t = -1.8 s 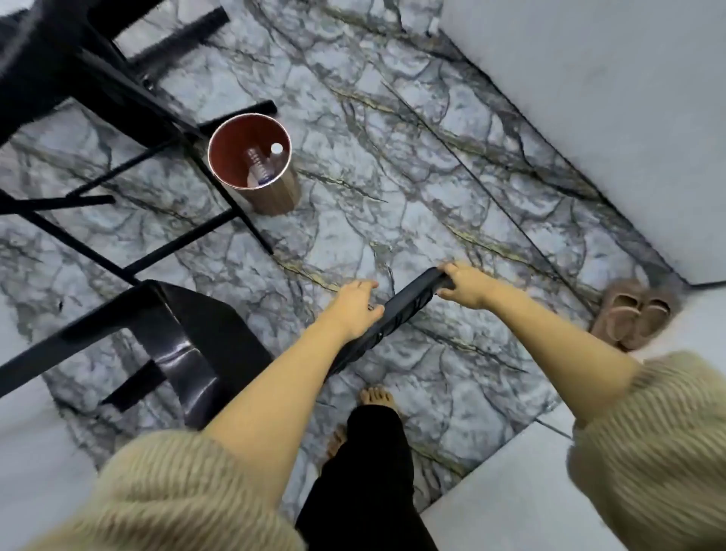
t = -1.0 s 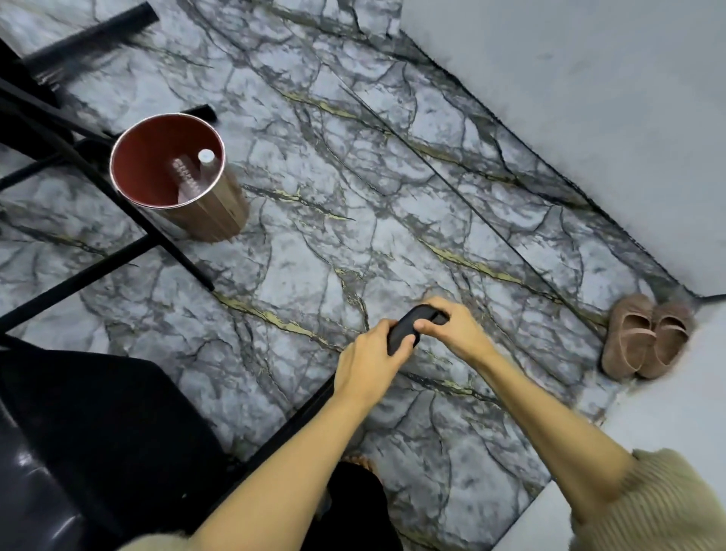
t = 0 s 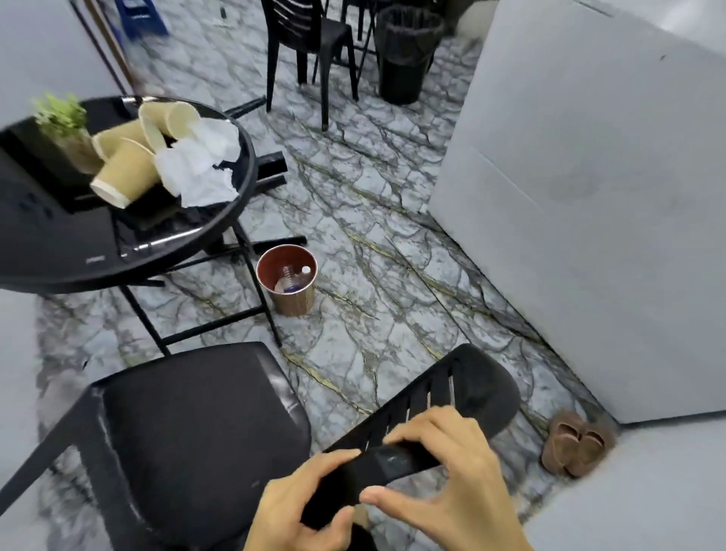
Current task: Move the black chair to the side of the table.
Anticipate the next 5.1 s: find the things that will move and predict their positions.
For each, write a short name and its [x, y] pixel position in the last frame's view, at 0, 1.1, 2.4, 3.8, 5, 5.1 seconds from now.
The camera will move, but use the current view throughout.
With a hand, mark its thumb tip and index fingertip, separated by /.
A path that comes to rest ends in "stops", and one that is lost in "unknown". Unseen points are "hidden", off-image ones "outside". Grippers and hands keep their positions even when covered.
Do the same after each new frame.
black plastic chair: [250, 466] outside outside [206, 380] [240, 402] [240, 402]
left hand: [360, 495]/[366, 446] outside unknown
right hand: [360, 489]/[379, 447] outside outside [256, 309]/[273, 296] [288, 390]/[286, 371] [277, 377]/[272, 359]

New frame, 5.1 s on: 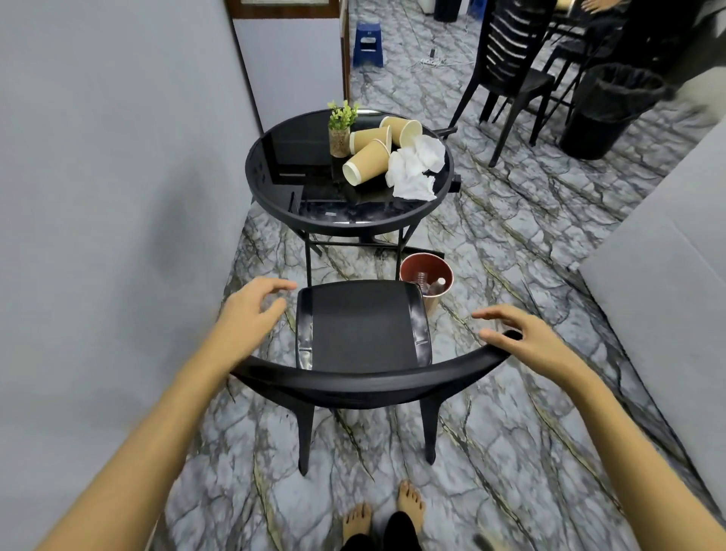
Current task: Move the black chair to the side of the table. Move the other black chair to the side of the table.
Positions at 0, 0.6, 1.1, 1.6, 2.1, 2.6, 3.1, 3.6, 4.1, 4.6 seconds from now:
left hand: [287, 296]/[303, 282] [411, 321]/[405, 302] [501, 291]/[495, 272] [565, 263]/[555, 249] [561, 194]/[546, 189] [547, 138]/[531, 139] [516, 102]/[512, 106] [479, 71]/[469, 74] [433, 60]/[422, 65] [390, 58]/[380, 64]
right hand: [473, 327]/[466, 316] [438, 320]/[453, 295] [521, 304]/[530, 285] [604, 275]/[605, 264] [592, 195]/[589, 190] [566, 141]/[559, 139] [531, 98]/[523, 98] [488, 70]/[478, 71] [442, 50]/[429, 52] [395, 45]/[382, 49]

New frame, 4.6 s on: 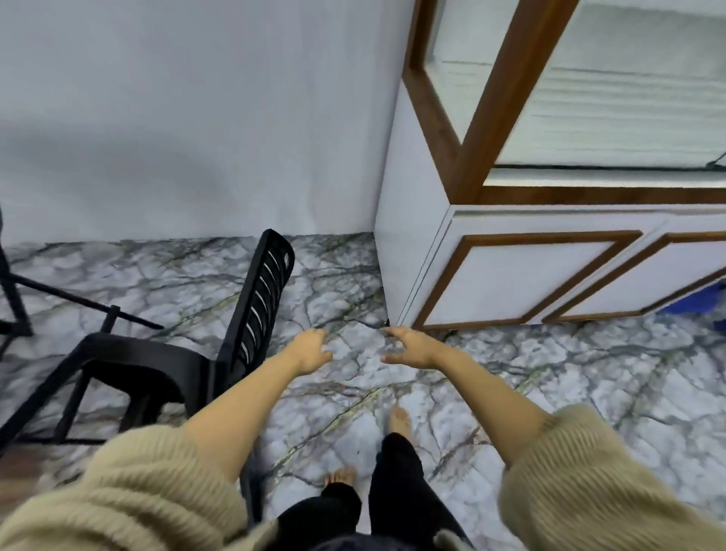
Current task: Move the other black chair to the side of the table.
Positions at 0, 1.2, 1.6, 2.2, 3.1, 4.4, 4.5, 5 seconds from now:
black plastic chair: [193, 369] [193, 369] [197, 374] [210, 367] [221, 265] [169, 327] [166, 335] [163, 349]
left hand: [329, 346]/[322, 326] [256, 228]/[242, 231] [259, 234]/[247, 235] [264, 229]/[260, 231] [255, 105]/[251, 108] [109, 279]/[113, 272] [97, 286]/[94, 304] [63, 339]/[60, 366]
right hand: [378, 352]/[382, 321] [270, 211]/[258, 209] [260, 227]/[252, 224] [262, 228]/[265, 238] [260, 111]/[254, 114] [236, 146]/[222, 152] [232, 152]/[217, 161] [220, 181]/[206, 178]

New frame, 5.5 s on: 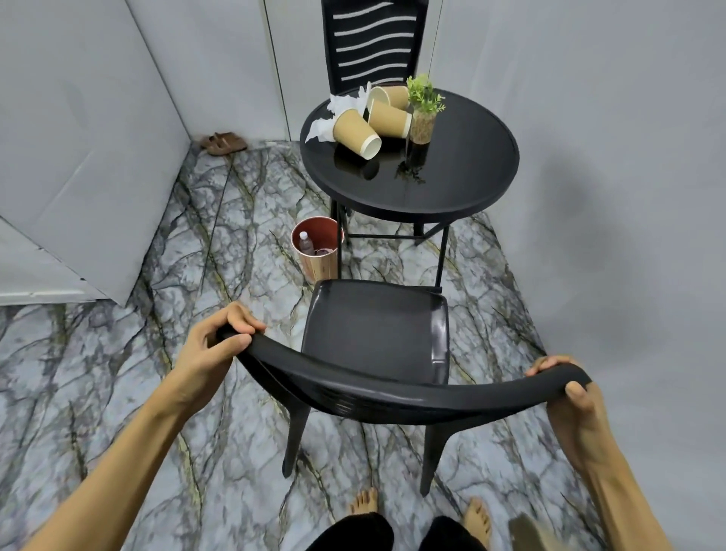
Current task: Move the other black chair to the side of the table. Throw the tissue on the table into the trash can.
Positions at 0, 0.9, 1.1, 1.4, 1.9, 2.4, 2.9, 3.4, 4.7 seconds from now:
black plastic chair: [374, 358] [400, 304] [399, 323] [398, 342] [395, 339] [349, 244] stops
left hand: [248, 342]/[248, 342] [307, 279]/[305, 287] [309, 292]/[306, 301] [306, 322]/[309, 320] [309, 321]/[321, 321] [279, 282]/[281, 265] [197, 273]/[191, 258] [179, 201]/[177, 192] [296, 71]/[308, 71]
right hand: [573, 391]/[546, 374] [593, 284]/[566, 282] [593, 311]/[562, 307] [592, 349]/[565, 335] [561, 324]/[547, 317] [367, 263]/[367, 245] [242, 270]/[260, 251] [209, 203]/[228, 195] [302, 81]/[319, 88]

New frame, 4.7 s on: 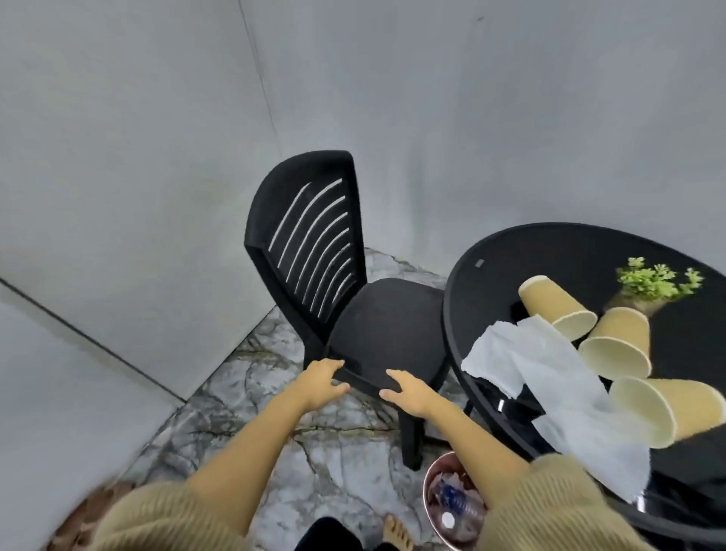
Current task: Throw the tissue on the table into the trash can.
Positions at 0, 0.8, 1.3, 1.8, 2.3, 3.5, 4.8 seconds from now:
white tissue: [556, 392] [556, 392] [556, 392] [560, 383] [549, 387] [507, 437] [475, 498]
left hand: [353, 380]/[346, 356] [466, 345]/[479, 345] [487, 349]/[508, 336] [526, 368]/[545, 351] [519, 378]/[527, 377] [486, 414]/[502, 415] [461, 499]/[471, 506]
right hand: [382, 386]/[392, 364] [485, 360]/[502, 357] [547, 404]/[571, 398] [559, 409]/[583, 398] [554, 408]/[559, 406] [520, 459]/[524, 452] [468, 518]/[473, 510]

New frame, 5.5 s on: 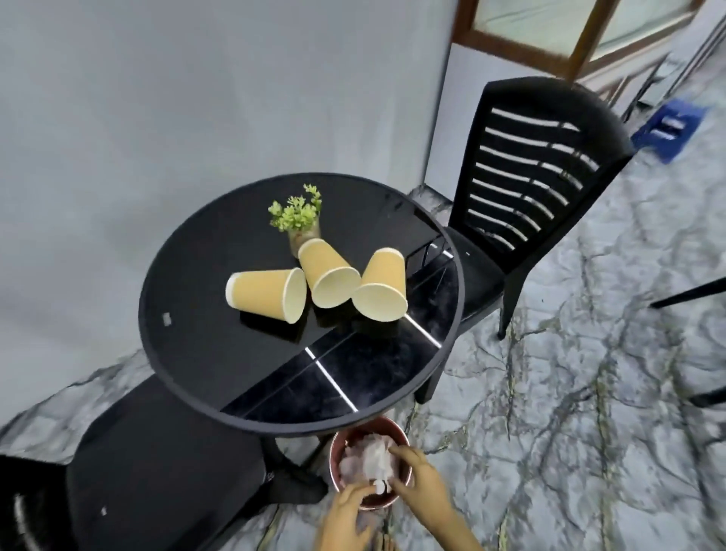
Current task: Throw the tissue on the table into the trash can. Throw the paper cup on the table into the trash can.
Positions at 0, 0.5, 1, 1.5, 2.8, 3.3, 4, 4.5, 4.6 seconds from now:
brown paper cup: [328, 273] [328, 273] [328, 273] [330, 267] [430, 409] [442, 505] [368, 480] stops
brown paper cup: [382, 285] [382, 285] [382, 285] [380, 285] [496, 403] [519, 485] [408, 471] [384, 462] [384, 462]
left hand: [370, 522]/[390, 480] [362, 507]/[375, 474] [345, 364]/[350, 335] [338, 275]/[341, 254] [426, 380]/[440, 377] [422, 483]/[434, 470] [353, 463]/[362, 456] [368, 482]/[365, 463] [372, 487]/[368, 465]
right hand: [388, 484]/[373, 449] [370, 476]/[356, 438] [378, 354]/[374, 325] [385, 294]/[379, 271] [521, 382]/[509, 374] [532, 463]/[520, 457] [415, 452]/[407, 447] [414, 466]/[408, 454] [418, 470]/[411, 456]

